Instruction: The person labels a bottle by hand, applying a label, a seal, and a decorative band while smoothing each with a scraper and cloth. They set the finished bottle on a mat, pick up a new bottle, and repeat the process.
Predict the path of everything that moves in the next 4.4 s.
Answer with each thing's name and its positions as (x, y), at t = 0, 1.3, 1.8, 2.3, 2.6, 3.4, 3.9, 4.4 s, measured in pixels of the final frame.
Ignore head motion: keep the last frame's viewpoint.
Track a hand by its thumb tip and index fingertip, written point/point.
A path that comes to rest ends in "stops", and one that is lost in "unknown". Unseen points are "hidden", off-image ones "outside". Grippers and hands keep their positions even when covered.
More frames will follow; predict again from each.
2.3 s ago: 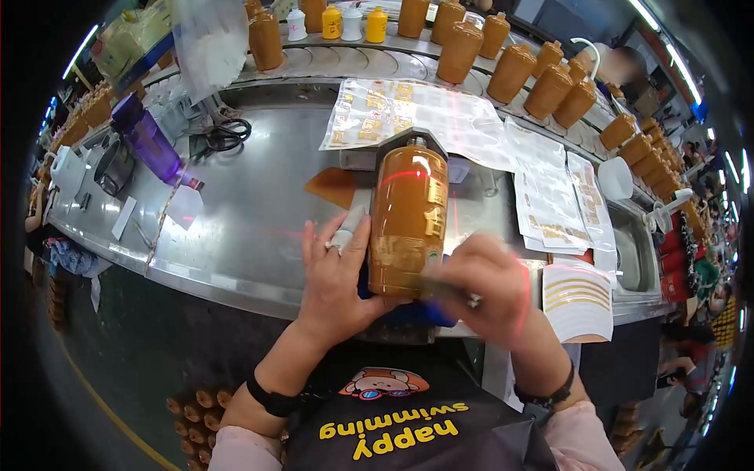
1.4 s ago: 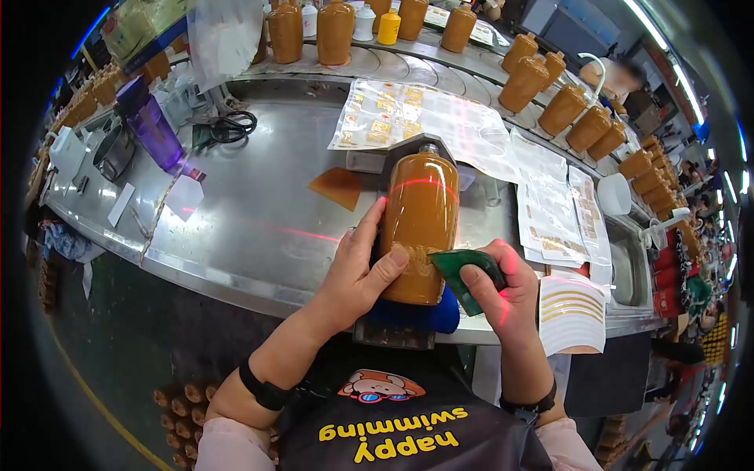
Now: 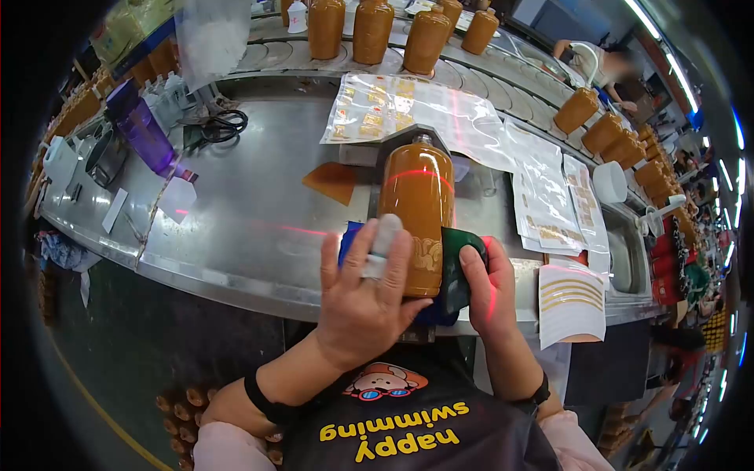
brown ceramic bottle: (416, 217) (423, 219) (437, 210) (434, 205) (424, 211) (420, 206) (426, 210) (439, 206)
green scraper: (458, 266) (451, 276) (454, 262) (452, 262) (461, 255) (431, 247) (456, 190) (473, 213)
left hand: (424, 297)/(405, 235) (398, 298)/(380, 232) (423, 284)/(441, 232) (427, 243)/(437, 199) (399, 273)/(384, 203) (406, 293)/(379, 216) (405, 306)/(384, 221) (449, 184)/(457, 158)
right hand: (465, 250)/(461, 250) (455, 261)/(452, 262) (459, 247)/(458, 241) (456, 248)/(455, 243) (464, 243)/(463, 232) (429, 235)/(433, 218) (454, 176)/(455, 170) (479, 196)/(475, 195)

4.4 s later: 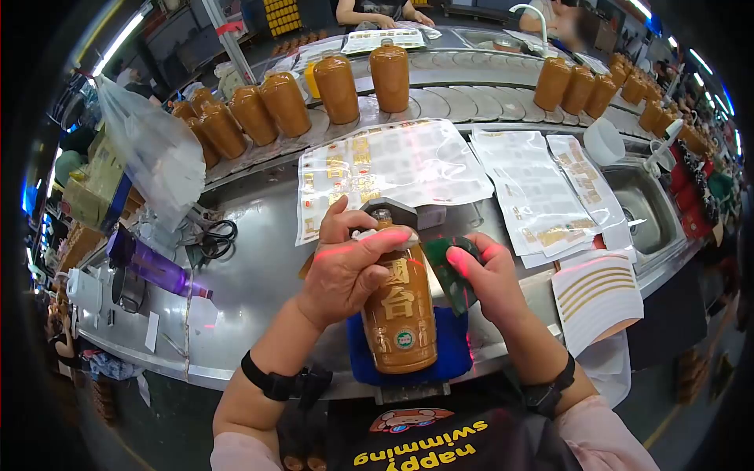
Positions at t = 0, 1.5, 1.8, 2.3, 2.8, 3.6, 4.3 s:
brown ceramic bottle: (397, 294) (398, 298) (406, 305) (398, 335) (374, 332) (380, 310) (385, 309)
gold decorative band: hidden hidden hidden (452, 390) (412, 394) (414, 365) (426, 358)
left hand: (395, 276)/(405, 234) (399, 366)/(361, 316) (413, 361)/(373, 320) (416, 409)/(396, 351) (409, 401)/(406, 386) (376, 363)/(351, 329) (386, 360)/(353, 320)
right hand: (449, 251)/(447, 249) (594, 307)/(595, 292) (593, 304)/(597, 297) (471, 396)/(478, 390) (416, 403)/(424, 397) (433, 361)/(439, 357) (447, 353)/(452, 350)

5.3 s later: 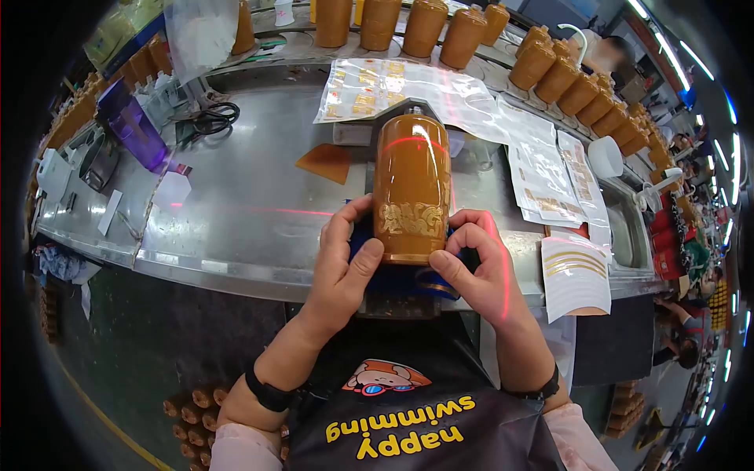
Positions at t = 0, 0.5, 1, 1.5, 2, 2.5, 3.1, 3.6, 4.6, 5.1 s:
brown ceramic bottle: (412, 188) (408, 188) (408, 189) (422, 188) (430, 188) (435, 188) stops
gold decorative band: (422, 260) (420, 262) (418, 261) (439, 264) (450, 266) (455, 267) (445, 263) (441, 263) stops
left hand: (380, 243)/(367, 201) (359, 239)/(359, 207) (368, 280)/(369, 274) (399, 292)/(413, 290) (413, 287)/(429, 287) (413, 284)/(432, 285) (395, 290)/(408, 288) stops
right hand: (432, 260)/(453, 256) (429, 261)/(452, 259) (428, 262)/(451, 259) (452, 279)/(463, 272) (463, 272)/(474, 269) (470, 269)/(472, 270) (473, 269)/(481, 269) (474, 269)/(480, 269) stops

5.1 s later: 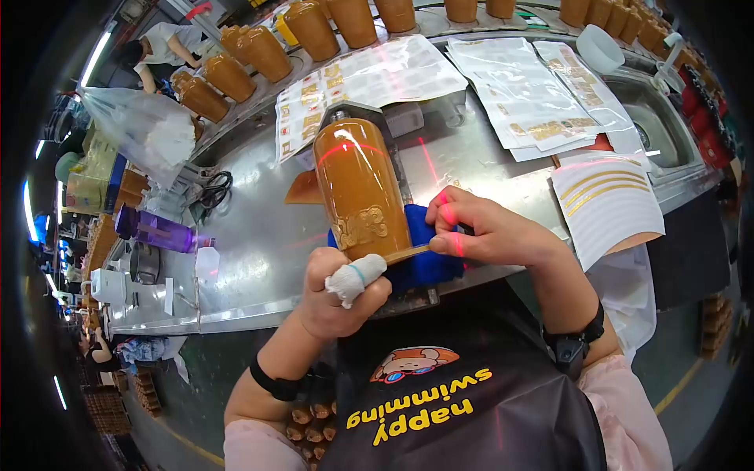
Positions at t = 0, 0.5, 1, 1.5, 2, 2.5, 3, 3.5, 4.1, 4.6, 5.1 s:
gold decorative band: (403, 253) (402, 254) (418, 249) (406, 252) (382, 264) (377, 264) (394, 259) (381, 262) (383, 261) (380, 262) (376, 263)
left hand: (372, 291)/(380, 289) (371, 292)/(378, 289) (389, 286)/(407, 283) (381, 287)/(394, 279) (375, 271)/(350, 228) (340, 282)/(321, 252) (386, 289)/(378, 272) (350, 262)/(327, 225) (355, 261)/(328, 219) (343, 261)/(327, 219) (346, 277)/(322, 238)
right hand: (435, 250)/(449, 243) (430, 252)/(438, 241) (429, 252)/(435, 241) (425, 248)/(435, 239) (413, 273)/(424, 254) (408, 270)/(422, 251) stops

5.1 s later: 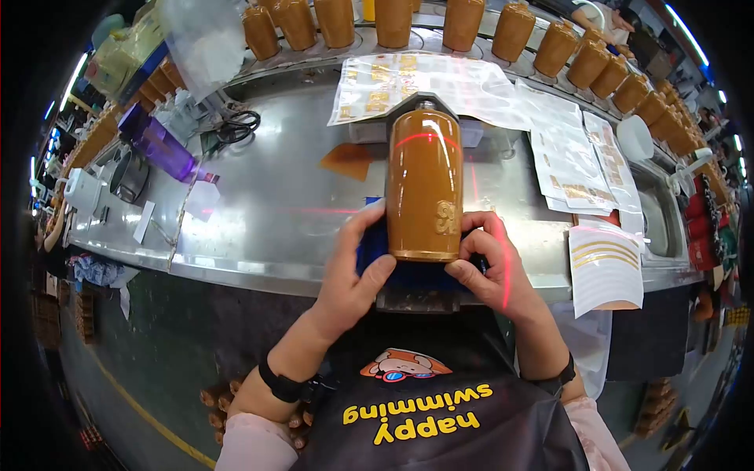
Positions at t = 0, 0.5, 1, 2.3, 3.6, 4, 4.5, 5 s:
green scraper: hidden (514, 242) (461, 254) (470, 258) (509, 263) stops
gold decorative band: (424, 257) (440, 257) (419, 257) (422, 259) hidden hidden hidden hidden
left hand: (392, 261)/(379, 214) (413, 270)/(427, 242) (426, 262)/(408, 199) (402, 263)/(378, 210) (363, 260)/(359, 245) stops
right hand: (446, 272)/(464, 262) (512, 233)/(519, 204) (466, 237)/(468, 221) (473, 242)/(474, 225) (508, 262)/(507, 238) stops

